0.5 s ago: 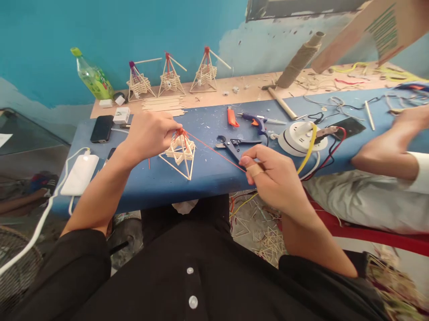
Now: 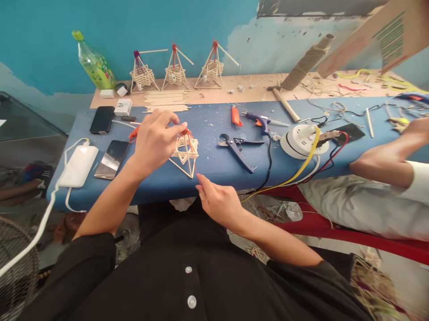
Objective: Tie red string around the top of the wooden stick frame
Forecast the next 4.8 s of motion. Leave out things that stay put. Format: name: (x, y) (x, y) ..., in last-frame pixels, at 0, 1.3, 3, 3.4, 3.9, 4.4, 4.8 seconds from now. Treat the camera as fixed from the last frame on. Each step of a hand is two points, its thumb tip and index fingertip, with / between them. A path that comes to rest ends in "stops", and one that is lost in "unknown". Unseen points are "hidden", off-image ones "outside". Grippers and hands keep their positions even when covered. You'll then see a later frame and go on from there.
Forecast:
length of red string: (188, 152) (179, 165) (156, 155) (158, 157) (180, 155) (173, 170) (175, 170)
left hand: (179, 128)/(185, 127) (177, 156)/(177, 161) (174, 133)/(170, 139) (164, 139)/(162, 143) (177, 165)/(177, 170) (205, 173)/(208, 170) (210, 172)/(212, 175)
right hand: (201, 184)/(196, 175) (182, 133)/(174, 131) (185, 132)/(175, 132) (186, 132)/(176, 133) (185, 133)/(175, 131) (185, 133)/(176, 132) (190, 139)/(178, 138)

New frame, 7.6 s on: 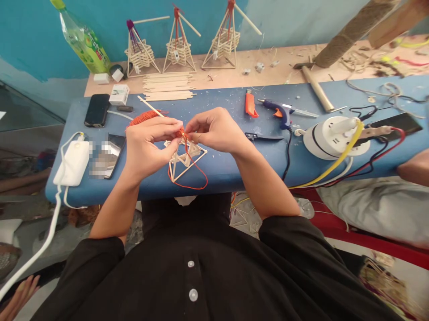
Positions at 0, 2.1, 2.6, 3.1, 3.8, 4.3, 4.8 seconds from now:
wooden stick pyramid frame: (186, 155) (170, 157) (168, 154) (172, 155) stops
length of red string: (190, 169) (202, 80) (187, 107) (173, 134) (180, 143) (181, 137) (178, 139)
left hand: (181, 139)/(186, 131) (167, 141)/(172, 132) (172, 139)/(172, 130) (167, 122)/(171, 135) (169, 125)/(171, 133) stops
right hand: (189, 137)/(184, 138) (235, 3)/(240, 11) unknown

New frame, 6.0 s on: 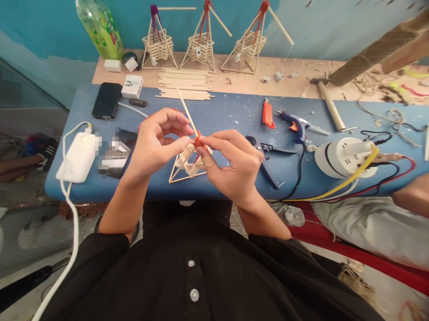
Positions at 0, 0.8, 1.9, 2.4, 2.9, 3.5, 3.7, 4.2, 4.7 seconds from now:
wooden stick pyramid frame: (190, 160) (192, 160) (193, 160) (199, 162) (204, 160) (207, 160) (208, 159) (206, 160) (204, 161)
length of red string: (199, 142) (197, 142) (198, 139) (194, 140) (209, 154) (213, 154) (210, 152) (211, 153) (212, 158)
left hand: (192, 141)/(187, 127) (172, 153)/(174, 146) (193, 119)/(186, 132) (195, 150)/(181, 149) (202, 148)/(204, 132) (201, 148)/(205, 136) (200, 148)/(204, 137) (202, 147)/(207, 137) (208, 145)/(206, 136)
right hand: (202, 145)/(195, 142) (201, 145)/(195, 144) (203, 145)/(194, 146) (208, 146)/(196, 145) (210, 146)/(198, 145) (215, 142)/(200, 142) (212, 146)/(207, 143) (211, 148)/(214, 149) (206, 138)/(200, 150)

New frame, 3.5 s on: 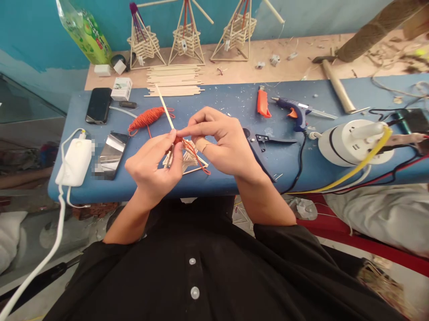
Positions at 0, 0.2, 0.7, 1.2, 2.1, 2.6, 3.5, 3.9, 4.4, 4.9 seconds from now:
wooden stick pyramid frame: (186, 158) (187, 157) (184, 157) (182, 158) (178, 158) (177, 156) stops
length of red string: (192, 151) (191, 149) (189, 150) (189, 155) (184, 145) (184, 139) (187, 131) (189, 108) (171, 111) (190, 120)
left hand: (179, 146)/(181, 133) (179, 146)/(181, 134) (179, 145)/(182, 134) (183, 142)/(182, 134) (177, 139)/(176, 136) (178, 137)/(176, 132) (179, 137)/(176, 134) (178, 138)/(177, 136) stops
right hand: (194, 139)/(178, 140) (193, 142)/(187, 140) (190, 145)/(193, 146) (179, 135)/(176, 148) (179, 133)/(178, 129) (179, 129)/(174, 118) (175, 122)/(165, 117) (180, 72)/(168, 87) (141, 91)/(140, 89) (182, 107)/(175, 109)

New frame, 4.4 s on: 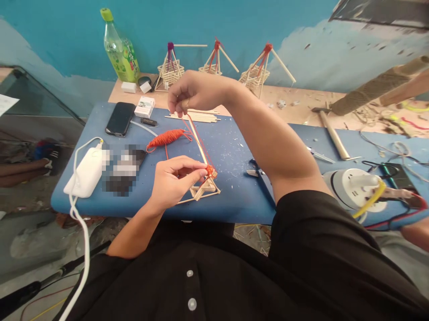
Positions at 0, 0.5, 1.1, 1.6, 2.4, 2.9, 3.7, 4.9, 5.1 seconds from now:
length of red string: (197, 138) (207, 145) (206, 148) (217, 151) stops
left hand: (209, 171)/(207, 169) (209, 172)/(210, 158) (211, 173)/(208, 166) stops
right hand: (174, 117)/(173, 114) (202, 132)/(195, 133) (218, 153)/(209, 151) (193, 195)/(205, 172) (198, 194)/(200, 173) (201, 197)/(209, 172) (207, 192)/(201, 189) (203, 196)/(212, 184) (204, 196)/(213, 181)

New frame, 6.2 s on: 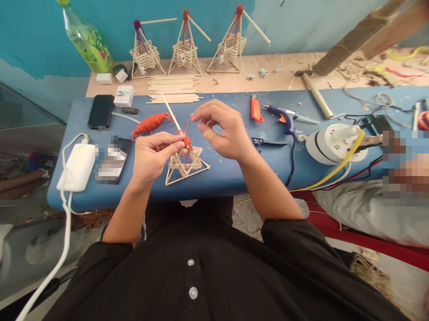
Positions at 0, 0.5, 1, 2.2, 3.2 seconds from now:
length of red string: (188, 126) (187, 140) (191, 137) (155, 163) (170, 188)
left hand: (188, 144)/(185, 137) (189, 143)/(186, 138) (187, 143)/(184, 128) (185, 144)/(186, 138) (183, 145)/(183, 139)
right hand: (199, 129)/(191, 125) (179, 140)/(179, 139) (197, 139)/(196, 144) (116, 212)/(109, 207) (186, 182)/(192, 185)

